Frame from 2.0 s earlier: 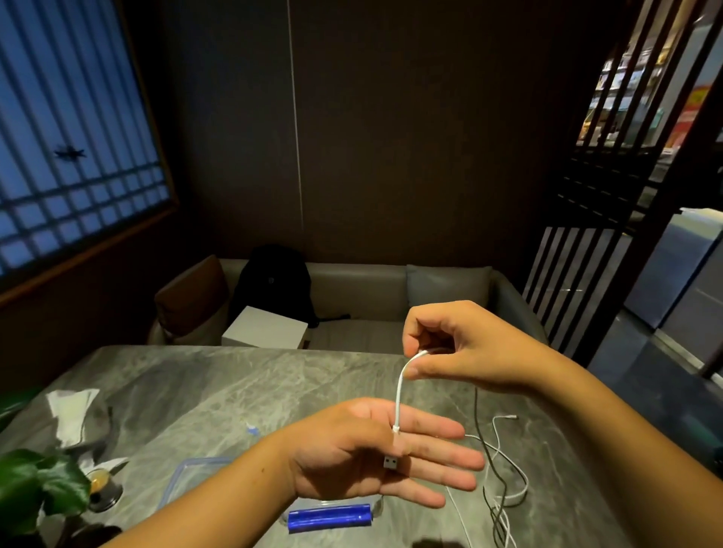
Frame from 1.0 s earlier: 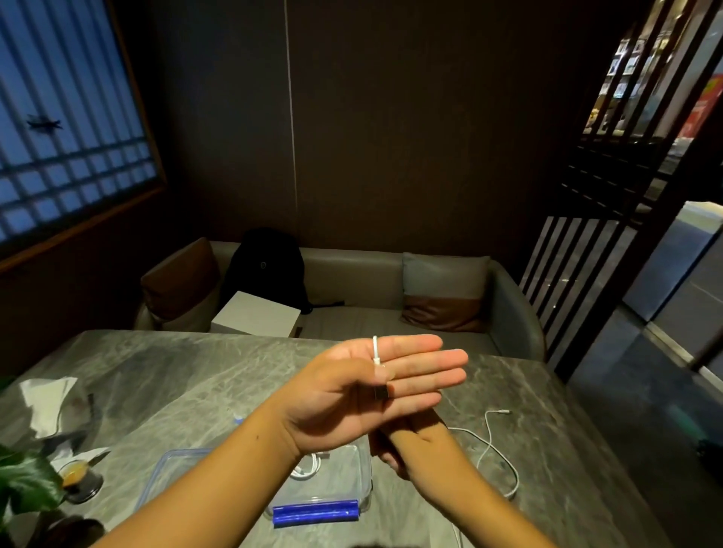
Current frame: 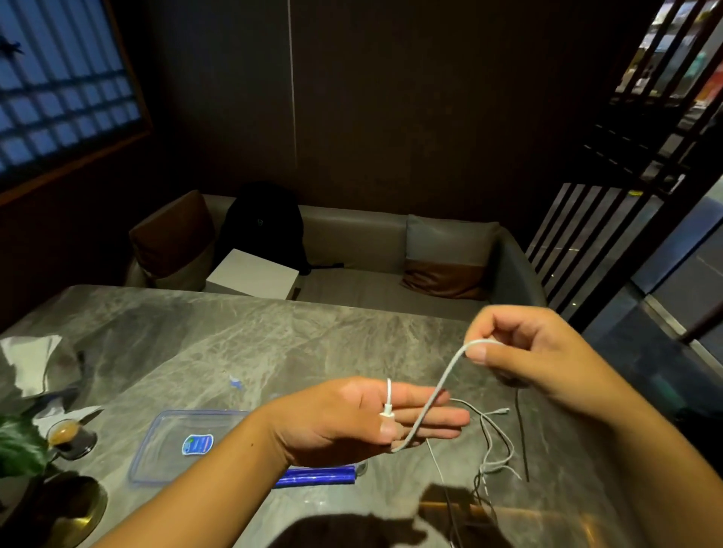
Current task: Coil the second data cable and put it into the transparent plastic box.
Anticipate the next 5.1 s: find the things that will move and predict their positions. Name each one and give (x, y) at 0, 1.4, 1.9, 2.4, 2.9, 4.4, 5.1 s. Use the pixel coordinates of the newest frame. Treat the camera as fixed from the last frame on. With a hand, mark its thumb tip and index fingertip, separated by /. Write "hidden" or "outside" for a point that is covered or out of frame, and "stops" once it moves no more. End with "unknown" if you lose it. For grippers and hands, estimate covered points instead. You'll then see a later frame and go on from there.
white USB data cable: (427, 404) (392, 365) (379, 362) (397, 391) (416, 404) (414, 399) (389, 386)
left hand: (405, 430)/(446, 394) (424, 386)/(457, 353) (406, 368)/(427, 346) (421, 402)/(438, 380) (439, 424)/(457, 413) (439, 402)/(476, 389) (403, 377)/(427, 364)

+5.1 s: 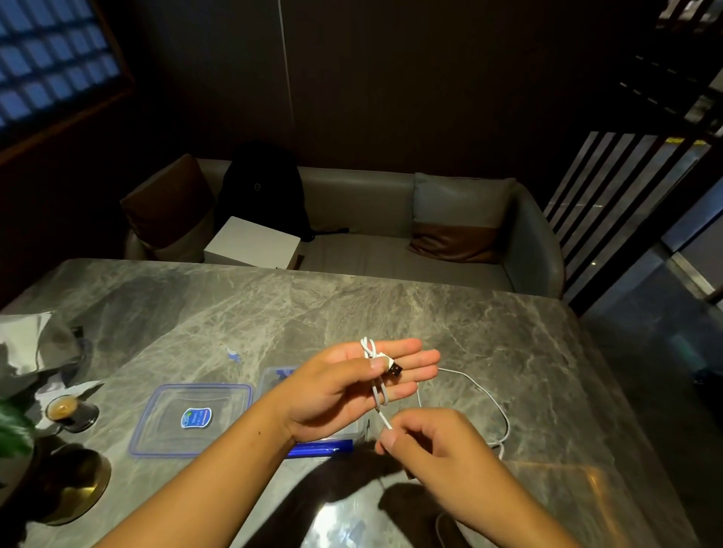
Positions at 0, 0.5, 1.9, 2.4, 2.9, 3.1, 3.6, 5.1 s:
white USB data cable: (376, 371) (392, 399) (445, 421) (447, 416) (414, 379) (391, 361) (402, 392) (435, 410)
left hand: (391, 361)/(421, 344) (407, 393)/(437, 379) (466, 434)/(503, 420) (472, 419)/(515, 407) (430, 367)/(469, 350) (408, 351)/(437, 330) (416, 383)/(444, 365) (458, 422)/(492, 408)
right hand: (383, 430)/(378, 452) (415, 404)/(420, 416) (432, 375)/(441, 378) unknown

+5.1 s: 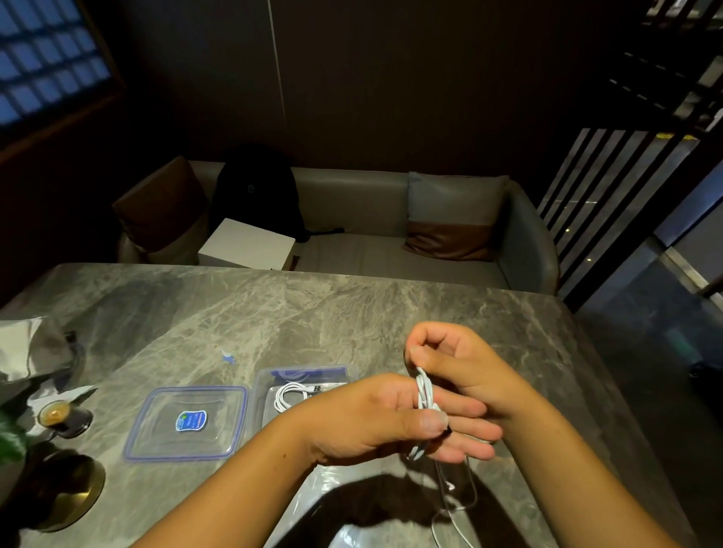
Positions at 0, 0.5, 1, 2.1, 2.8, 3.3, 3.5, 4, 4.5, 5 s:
white USB data cable: (425, 407) (407, 395) (385, 370) (412, 403) (401, 419) (400, 394) (405, 394) (409, 405) (407, 406) (395, 391)
left hand: (447, 418)/(482, 404) (439, 392)/(481, 378) (400, 356)/(434, 340) (437, 408)/(462, 410) (414, 393)/(458, 409) (411, 359)/(434, 376) (403, 356)/(415, 364) (402, 373)/(402, 381) (398, 372)/(394, 385) (386, 361)/(386, 374)

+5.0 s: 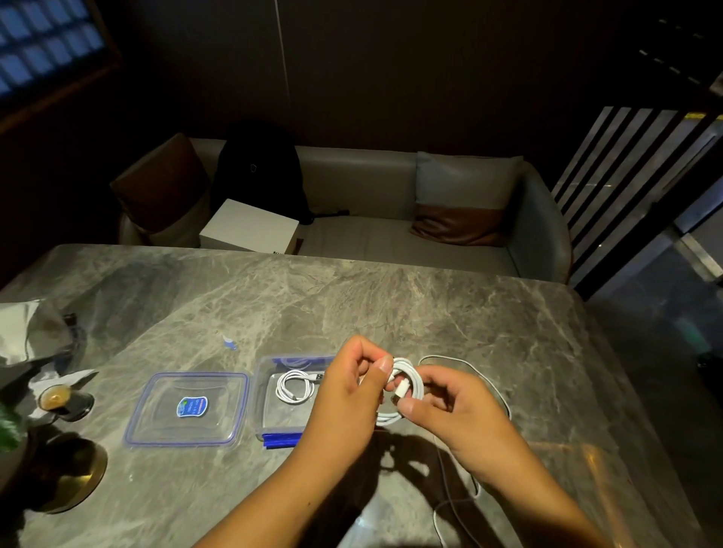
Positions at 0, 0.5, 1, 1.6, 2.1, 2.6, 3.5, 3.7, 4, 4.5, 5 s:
white USB data cable: (400, 389) (404, 392) (401, 395) (392, 381) (388, 392) (362, 393) (316, 379) (320, 379) (322, 384) (323, 386) (321, 381)
left hand: (391, 358)/(391, 371) (391, 360)/(389, 371) (391, 369)/(404, 361) (377, 356)/(399, 354) (375, 367)/(394, 363) (340, 391)/(347, 386) (298, 376)/(304, 372) (302, 379)/(305, 377) (305, 380)/(304, 385) (311, 380)/(303, 393) (311, 385)/(303, 387)
right hand: (393, 406)/(387, 387) (400, 396)/(407, 364) (436, 363)/(422, 369) (422, 375)/(415, 376) (408, 388)/(400, 405) (382, 400)/(372, 408) (328, 383)/(327, 389) (327, 384)/(328, 391) (335, 391)/(338, 393) (333, 390)/(338, 392) (326, 377)/(355, 376)

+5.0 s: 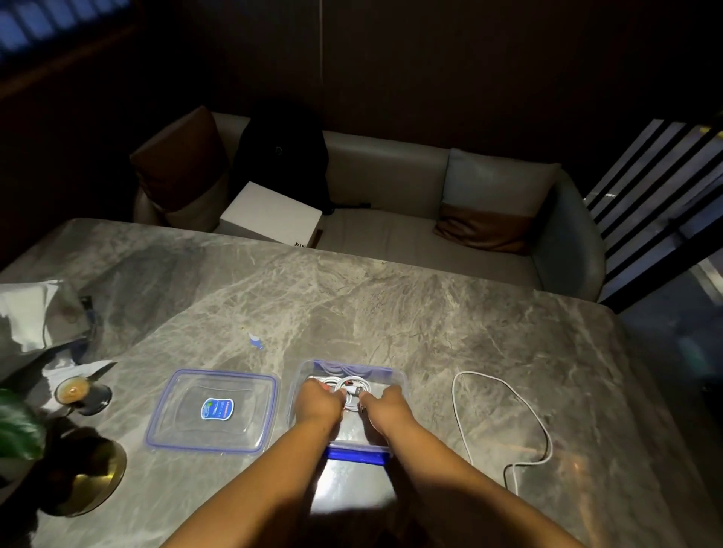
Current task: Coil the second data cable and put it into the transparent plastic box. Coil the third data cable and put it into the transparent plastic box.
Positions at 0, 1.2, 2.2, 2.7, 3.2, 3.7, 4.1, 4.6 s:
white USB data cable: (505, 418) (505, 418) (505, 418) (505, 418) (494, 460) (496, 459) (503, 465) (495, 438)
left hand: (344, 395)/(336, 398) (362, 483)/(364, 438) outside/(508, 525) outside outside outside outside outside
right hand: (361, 389)/(388, 389) (394, 501)/(408, 441) outside outside outside outside outside (510, 521)/(529, 531)

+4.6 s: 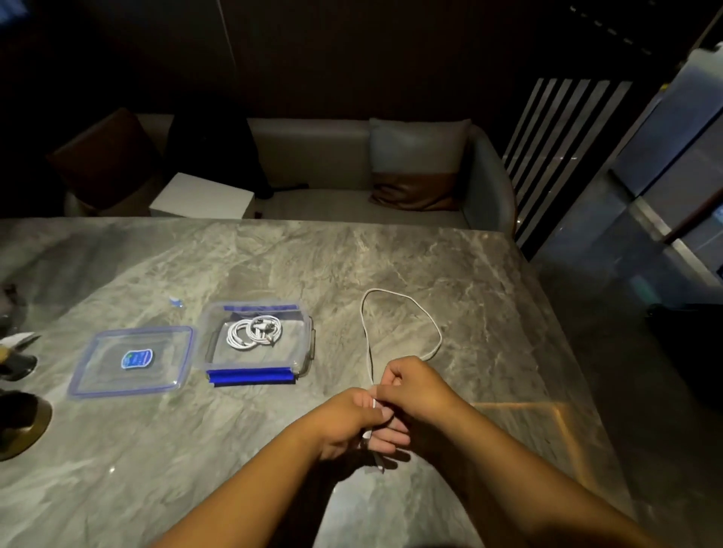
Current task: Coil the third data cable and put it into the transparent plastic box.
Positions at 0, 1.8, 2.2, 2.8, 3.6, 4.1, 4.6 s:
white USB data cable: (386, 345) (247, 221) (229, 185) (236, 259) (254, 231) hidden hidden
left hand: (391, 413)/(403, 424) (272, 254)/(354, 229) (278, 208)/(346, 176) (270, 229)/(328, 207) (291, 272)/(366, 255) unknown
right hand: (373, 390)/(385, 393) (245, 148)/(297, 188) unknown

